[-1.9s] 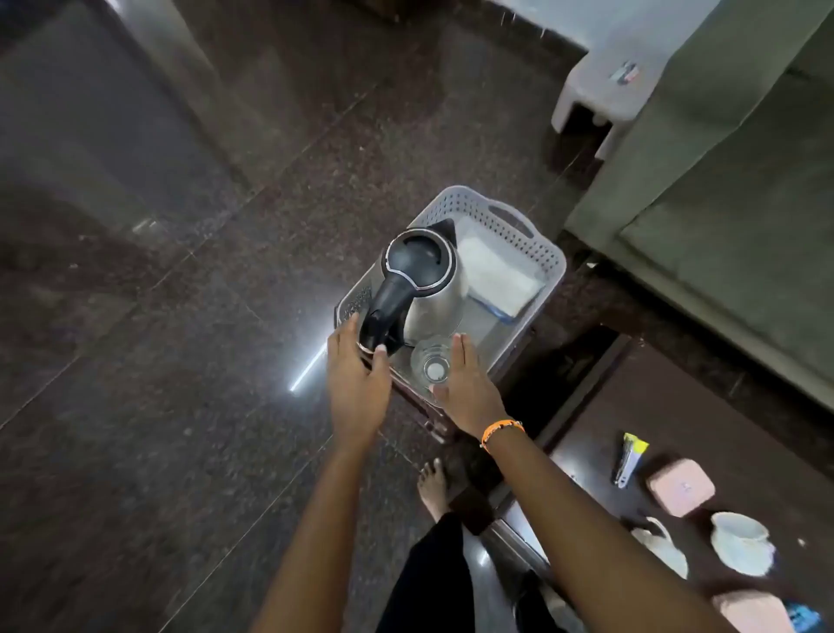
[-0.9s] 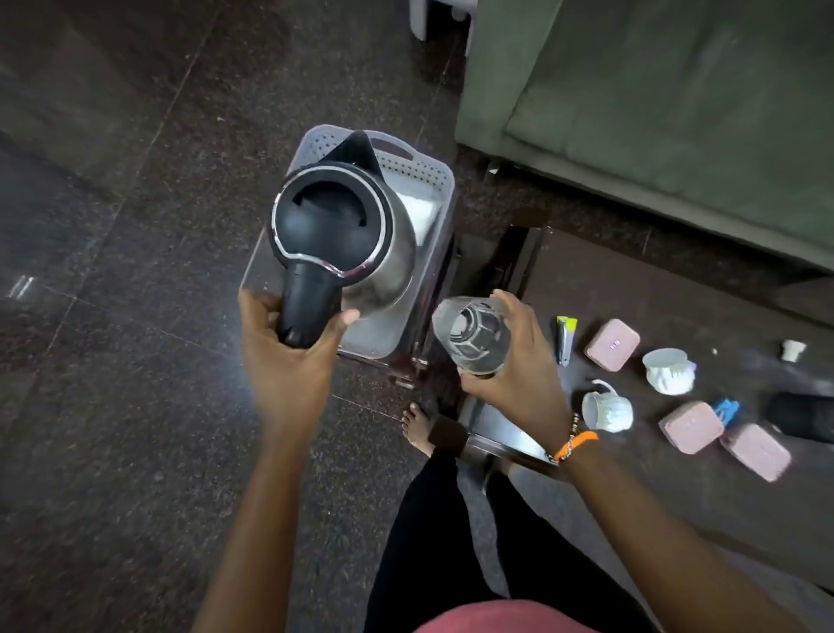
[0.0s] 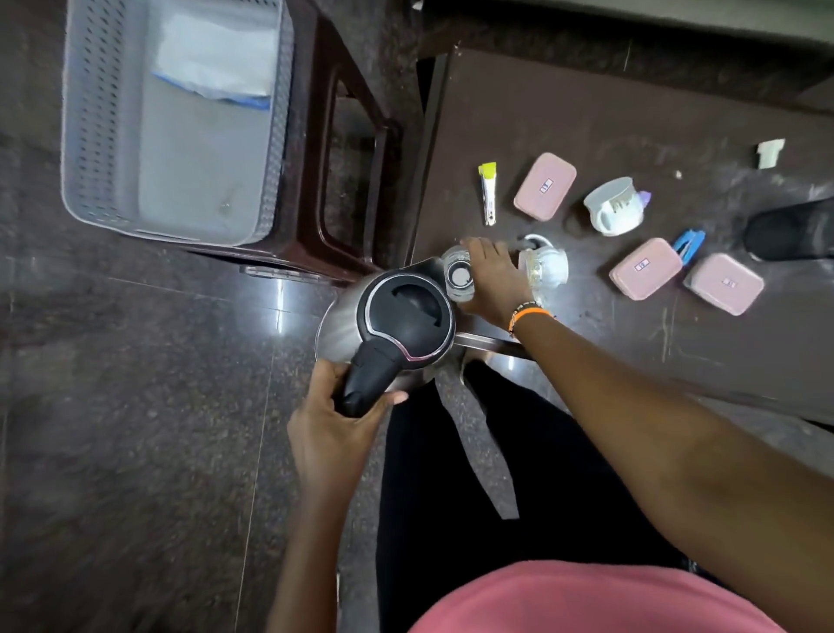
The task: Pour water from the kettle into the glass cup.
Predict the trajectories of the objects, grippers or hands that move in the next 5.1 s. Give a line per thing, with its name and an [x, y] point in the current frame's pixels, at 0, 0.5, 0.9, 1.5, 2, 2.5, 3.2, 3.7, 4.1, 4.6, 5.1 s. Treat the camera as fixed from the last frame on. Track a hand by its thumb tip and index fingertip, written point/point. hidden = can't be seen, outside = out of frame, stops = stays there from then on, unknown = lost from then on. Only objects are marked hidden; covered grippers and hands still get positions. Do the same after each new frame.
steel kettle with black lid and handle: [388, 329] [414, 336] [427, 347] [434, 340] [439, 338] [441, 341] [444, 344] [439, 345] stops
left hand: [406, 395]/[363, 381] [431, 373]/[396, 362] [435, 377]/[415, 356] [440, 348]/[424, 344] [440, 339]/[424, 338] [444, 337]/[424, 338] [442, 326]/[424, 335] [436, 326]/[419, 341] [435, 323]/[418, 340] [436, 321]/[414, 335] [439, 317]/[412, 329]
right hand: [460, 301]/[464, 242] [494, 302]/[483, 252] [494, 296]/[487, 248] [491, 286]/[486, 250] [490, 286]/[487, 250] [489, 288]/[487, 250] [488, 289]/[486, 256] [489, 286]/[489, 257] [487, 285]/[489, 259] [494, 280]/[491, 256] [496, 282]/[490, 254]

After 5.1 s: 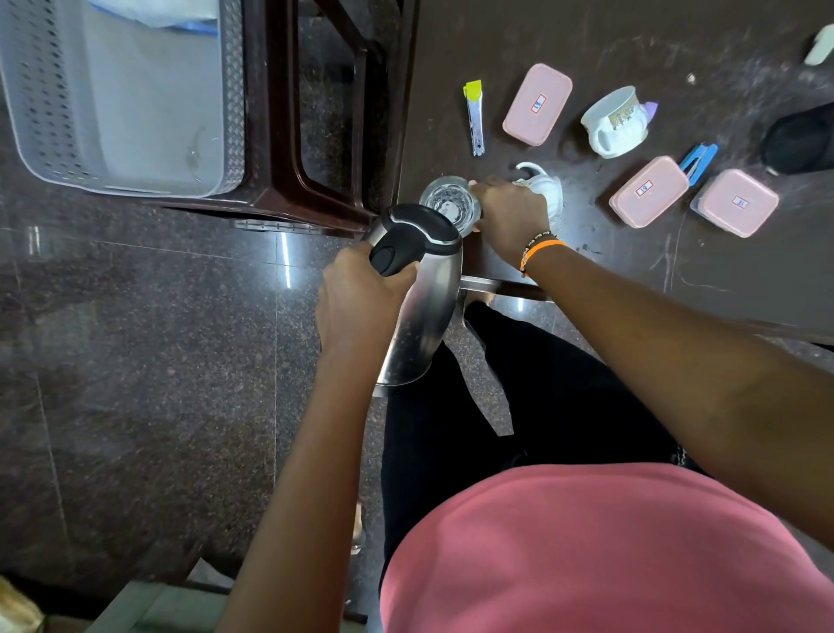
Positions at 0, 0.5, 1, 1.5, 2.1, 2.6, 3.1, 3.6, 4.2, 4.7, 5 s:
steel kettle with black lid and handle: [417, 287] [419, 285] [420, 285] [421, 284] [420, 284] [419, 286] [424, 279] [404, 262] [101, 83] [68, 48] [92, 50]
left hand: [416, 257]/[390, 272] [419, 253]/[392, 259] [420, 251]/[393, 258] [422, 251]/[393, 256] [421, 248]/[391, 257] [419, 256]/[389, 268] [422, 288]/[404, 283] [385, 316]/[351, 285] outside outside [15, 110]/outside
right hand: [484, 218]/[477, 188] [485, 216]/[477, 186] [487, 211]/[478, 187] [484, 202]/[477, 189] [486, 209]/[477, 185] [486, 210]/[477, 184] [481, 214]/[474, 184] [468, 212]/[472, 188] [230, 92]/[241, 97] [229, 109]/[241, 88] [233, 109]/[241, 84]

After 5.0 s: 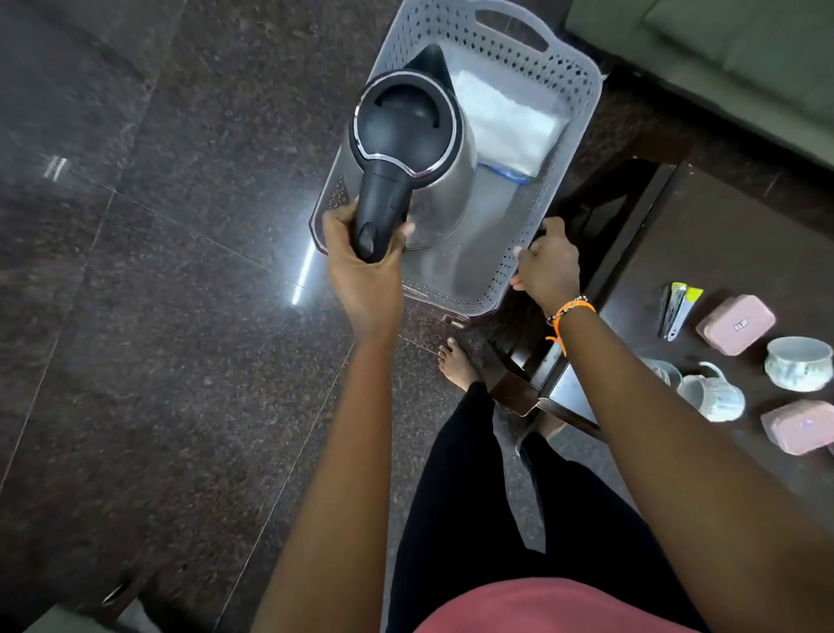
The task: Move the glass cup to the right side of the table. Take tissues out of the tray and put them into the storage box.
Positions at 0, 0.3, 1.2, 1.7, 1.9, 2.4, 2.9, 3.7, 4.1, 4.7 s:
steel kettle with black lid and handle: [408, 154] [387, 176] stops
clear drinking glass: [662, 373] [662, 373] [652, 378] outside outside outside [833, 345] outside stops
clear zip bag with blue seal: [508, 128] [508, 128] [508, 128] [508, 128] [508, 128] [508, 128] [508, 128] [508, 128] [508, 128] [539, 104]
left hand: [411, 228]/[371, 217] [437, 261]/[412, 232] [650, 407]/[661, 397] outside outside outside outside [682, 274]/[703, 259] [520, 226]/[532, 210] [510, 213]/[517, 210]
right hand: [522, 253]/[534, 234] [524, 255]/[534, 246] [667, 422]/[696, 364] outside outside outside outside [754, 253]/[730, 258] [511, 196]/[507, 191] [564, 150]/[550, 136]

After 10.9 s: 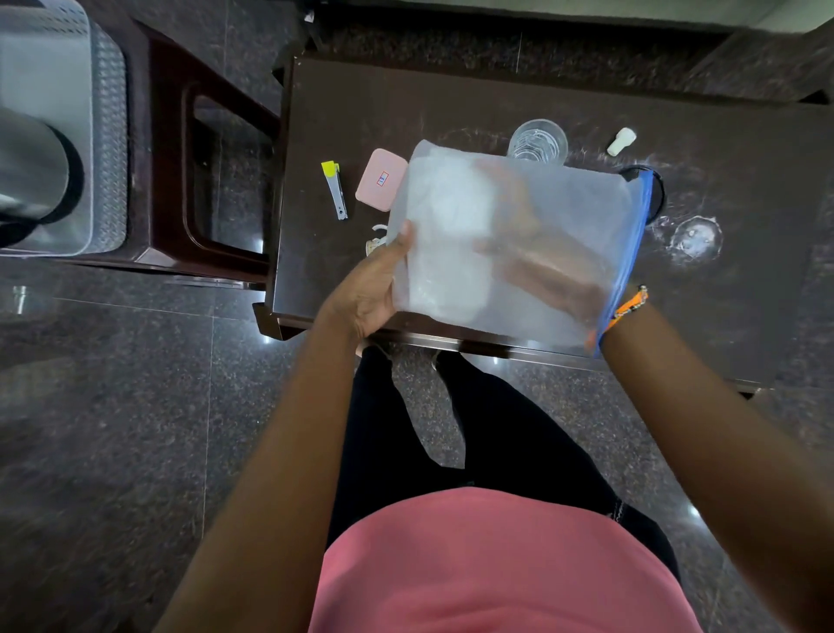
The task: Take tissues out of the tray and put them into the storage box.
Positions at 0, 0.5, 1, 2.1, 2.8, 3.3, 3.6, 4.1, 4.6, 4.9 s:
clear zip bag with blue seal: [515, 245] [524, 244] [513, 244] [475, 259] [521, 274] [544, 267] [558, 269] [553, 270] [551, 281] [533, 288]
folded stack of white tissues: hidden hidden hidden [486, 251] [582, 214] [655, 180] [658, 187] [643, 177] [632, 190] [631, 181]
left hand: [409, 226]/[436, 229] [426, 227]/[450, 227] [427, 229]/[438, 229] [476, 254]/[467, 232] [505, 237]/[506, 239] [505, 248]/[513, 235] [516, 249]/[527, 237] [511, 249]/[522, 236] [503, 265]/[507, 234] [493, 273]/[491, 231]

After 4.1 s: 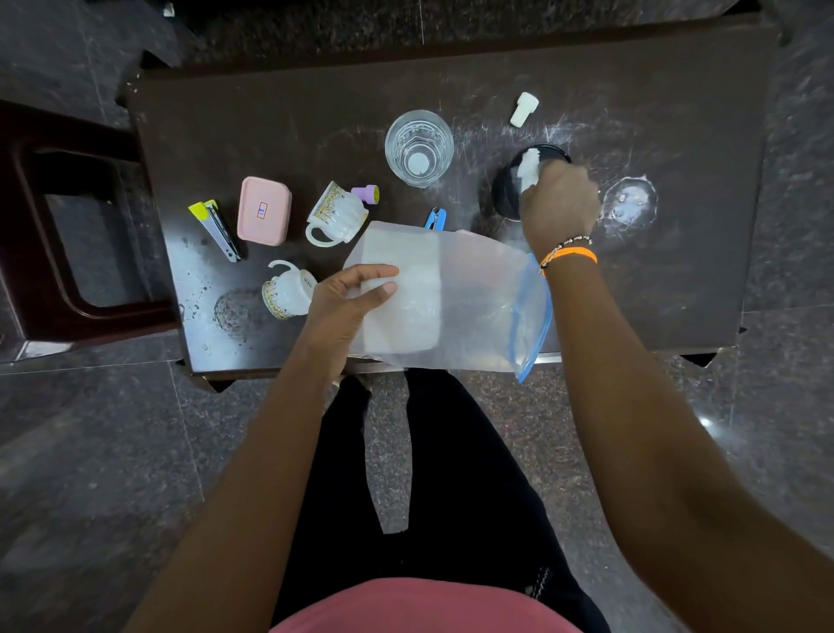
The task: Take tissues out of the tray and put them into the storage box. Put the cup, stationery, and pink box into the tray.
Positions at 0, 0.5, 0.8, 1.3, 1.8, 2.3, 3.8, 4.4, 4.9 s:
clear zip bag with blue seal: [450, 299] [452, 308] [437, 316] [368, 275] [372, 277] stops
folded stack of white tissues: [529, 171] [525, 182] [523, 172] [519, 183] [518, 181] [532, 179] [487, 145] stops
black mesh holder: [521, 184] [521, 184] [521, 184] [521, 184] [521, 184] [521, 184] [491, 144] stops
left hand: [396, 285]/[400, 273] [392, 305]/[387, 270] [384, 313]/[372, 266] [305, 318]/[286, 258] [350, 301]/[363, 270] [420, 272]/[423, 247] [417, 220]/[421, 197] [324, 289]/[338, 276] [273, 311]/[273, 270]
right hand: [551, 187]/[547, 185] [540, 187]/[546, 190] [541, 183]/[541, 178] [549, 193]/[548, 182] [540, 192]/[542, 181] [565, 201]/[556, 183] [514, 163]/[501, 171] [399, 259]/[387, 261] [342, 215]/[322, 184]

